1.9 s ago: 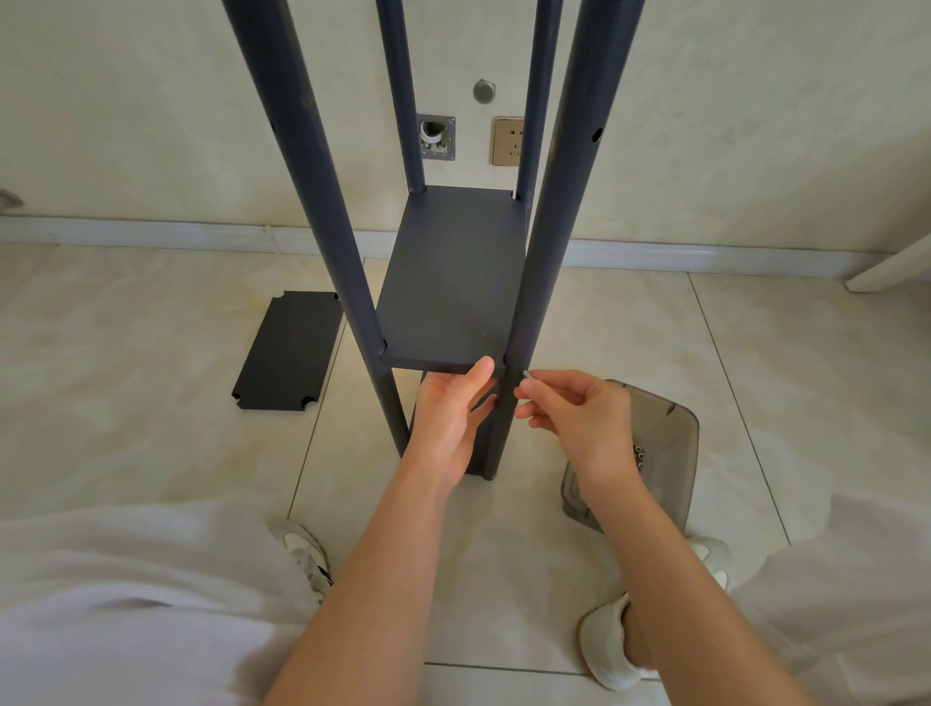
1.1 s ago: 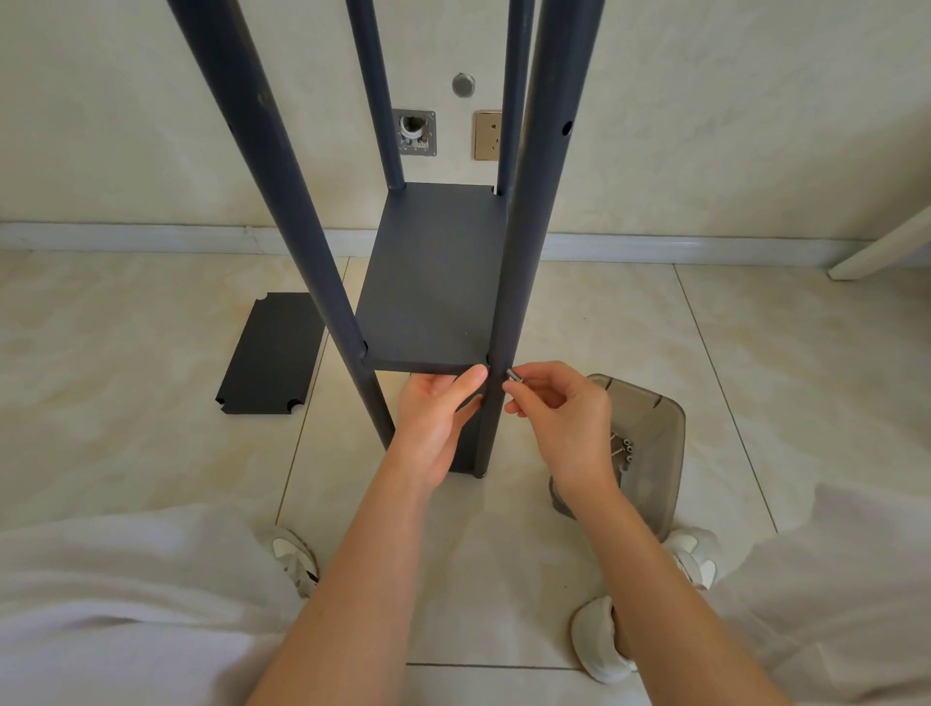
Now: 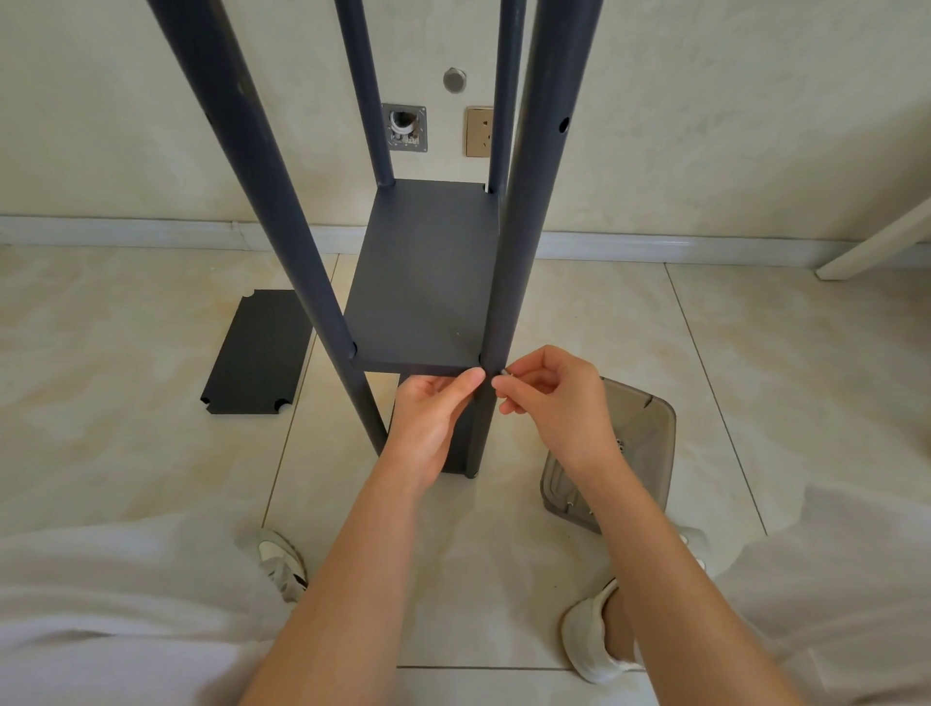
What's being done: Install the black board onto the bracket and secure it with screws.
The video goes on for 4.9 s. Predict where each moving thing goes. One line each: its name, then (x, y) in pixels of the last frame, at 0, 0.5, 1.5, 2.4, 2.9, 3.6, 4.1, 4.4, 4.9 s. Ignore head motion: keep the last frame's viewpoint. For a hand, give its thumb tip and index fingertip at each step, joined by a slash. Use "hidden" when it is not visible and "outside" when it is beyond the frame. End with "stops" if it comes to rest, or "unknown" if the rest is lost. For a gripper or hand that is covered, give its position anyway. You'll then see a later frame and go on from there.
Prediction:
right hand: (496, 378)/(508, 377) (509, 383)/(509, 372) (506, 381)/(499, 378) (508, 382)/(504, 381) (507, 384)/(495, 388) (501, 384)/(487, 331) (491, 384)/(472, 355) (490, 381)/(481, 356) (491, 378)/(482, 363)

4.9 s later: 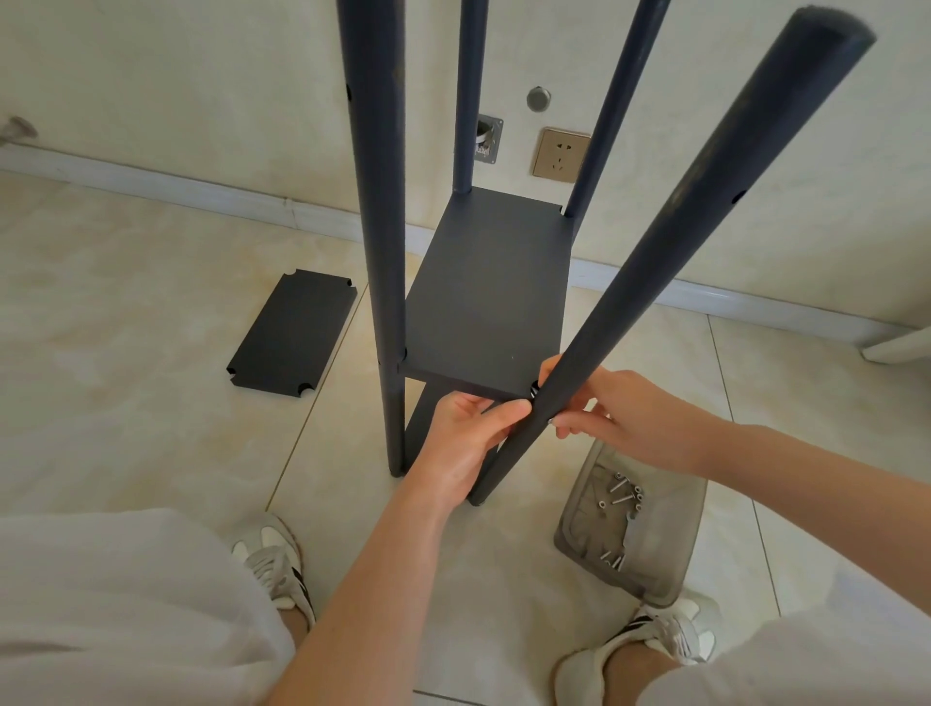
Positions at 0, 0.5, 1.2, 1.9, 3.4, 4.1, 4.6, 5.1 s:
black metal shelf rack: (489, 294) (487, 298) (483, 297) (485, 296) (501, 306) (506, 304) (495, 302) (463, 286)
left hand: (529, 402)/(537, 393) (529, 405)/(537, 402) (507, 421)/(505, 374) (549, 417)/(530, 357) (544, 409)/(517, 374) (549, 410)/(522, 374) (551, 410)/(528, 370) (536, 394)/(515, 361)
right hand: (548, 411)/(541, 394) (545, 407)/(542, 376) (537, 411)/(523, 351) (529, 348)/(509, 363) (581, 541)/(588, 529) (583, 523)/(587, 521) (614, 431)/(601, 430) (508, 392)/(504, 400)

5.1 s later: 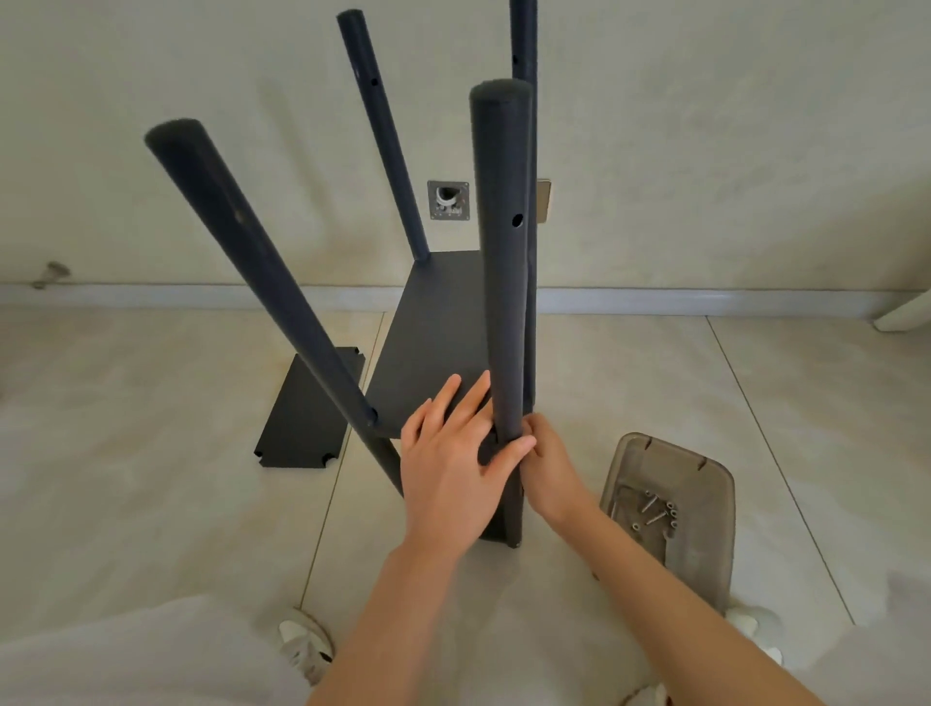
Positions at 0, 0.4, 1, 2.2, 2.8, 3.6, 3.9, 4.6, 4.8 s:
black metal shelf rack: (448, 342) (360, 362) (345, 417) (356, 451) (358, 455) (365, 452) (363, 448) stops
left hand: (528, 430)/(507, 402) (434, 423)/(411, 391) (370, 485)/(367, 470) (369, 536)/(362, 542) (372, 545)/(325, 559) (372, 551)/(367, 510) (368, 548)/(366, 505) (368, 545)/(371, 481) (368, 546)/(370, 481)
right hand: (509, 431)/(507, 440) (461, 405)/(454, 424) (421, 441)/(422, 454) (415, 486)/(417, 494) (411, 492)/(416, 502) (393, 515)/(389, 516) (387, 525)/(387, 517) (375, 505)/(366, 508) (380, 525)/(377, 511)

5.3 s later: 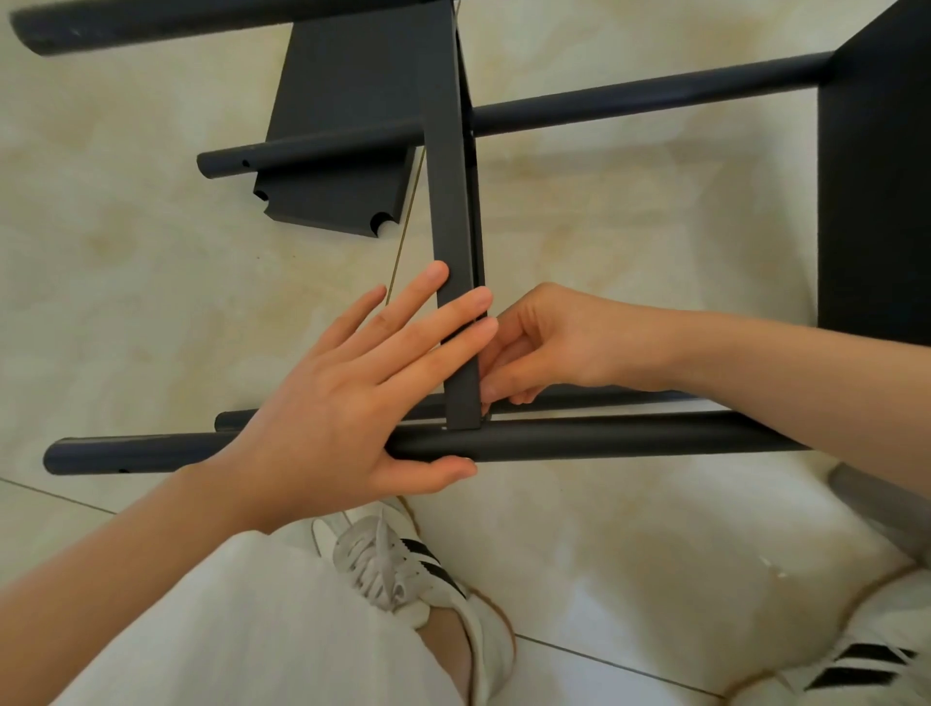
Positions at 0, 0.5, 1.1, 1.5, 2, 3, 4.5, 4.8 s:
right hand: (476, 390)/(462, 389) (464, 395)/(460, 399) (469, 405)/(466, 411) (460, 407)/(465, 418) (468, 405)/(465, 414) (463, 408)/(461, 420) (466, 410)/(463, 415) (471, 411)/(473, 417)

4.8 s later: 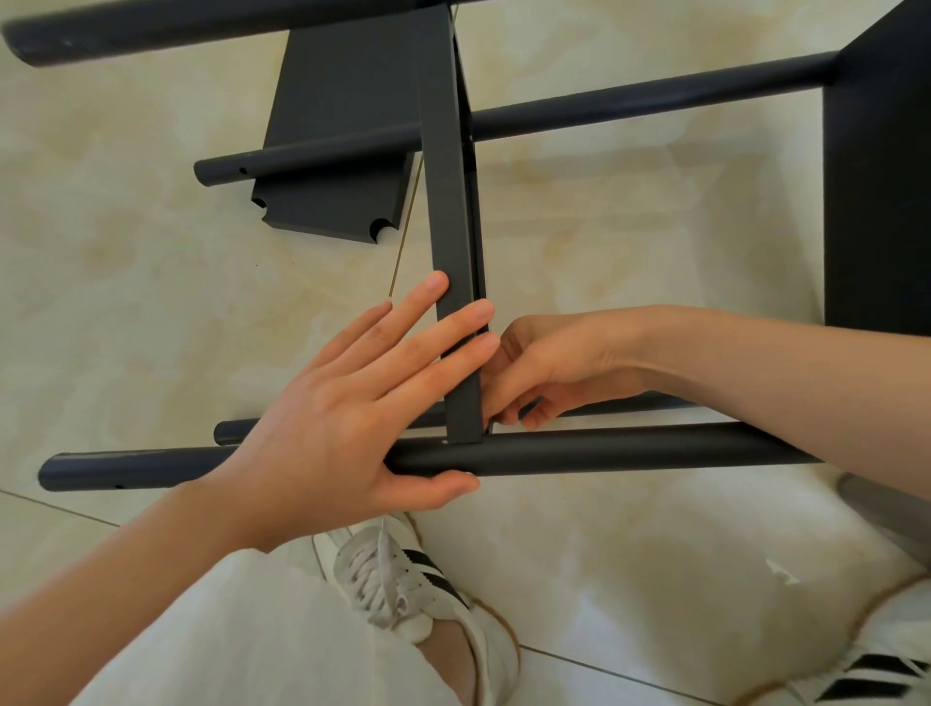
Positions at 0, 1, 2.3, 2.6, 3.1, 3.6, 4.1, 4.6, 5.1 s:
black metal shelf rack: (454, 236) (448, 241) (461, 247) (464, 214) hidden hidden hidden hidden hidden
silver screw: hidden hidden (493, 427) (508, 411) (719, 275) hidden hidden hidden hidden
left hand: (479, 462)/(483, 329) (474, 471)/(488, 345) (290, 419)/(323, 389) (262, 402)/(303, 370) unknown
right hand: (473, 422)/(474, 428) (474, 413)/(463, 425) (555, 413)/(507, 365) (571, 403)/(520, 341) (721, 311)/(685, 160) unknown

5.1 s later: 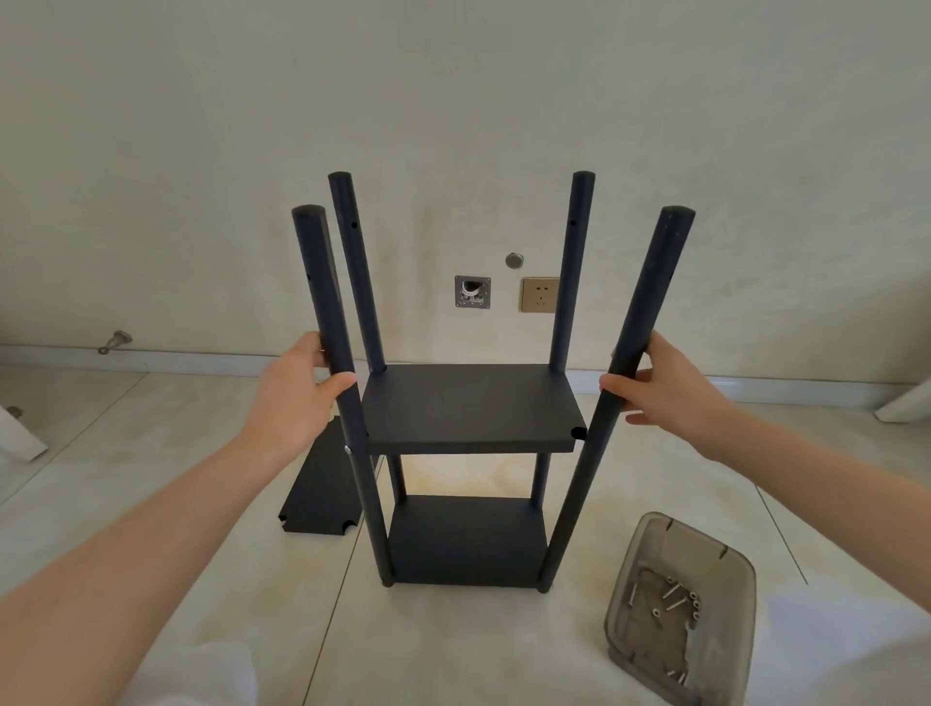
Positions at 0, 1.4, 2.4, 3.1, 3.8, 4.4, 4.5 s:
black metal shelf rack: (470, 408) (471, 425) (484, 450) stops
translucent plastic hardware box: (681, 611) (681, 611) (681, 611) (681, 611) (680, 604) (638, 651) (638, 651)
left hand: (351, 371)/(336, 342) (521, 483)/(531, 498) (557, 510)/(564, 524) (579, 541)/(562, 521) stops
right hand: (602, 377)/(615, 347) (572, 421)/(575, 397) (599, 468)/(587, 435) (596, 472)/(597, 457) (632, 668)/(636, 662) outside (596, 688)/(598, 687)

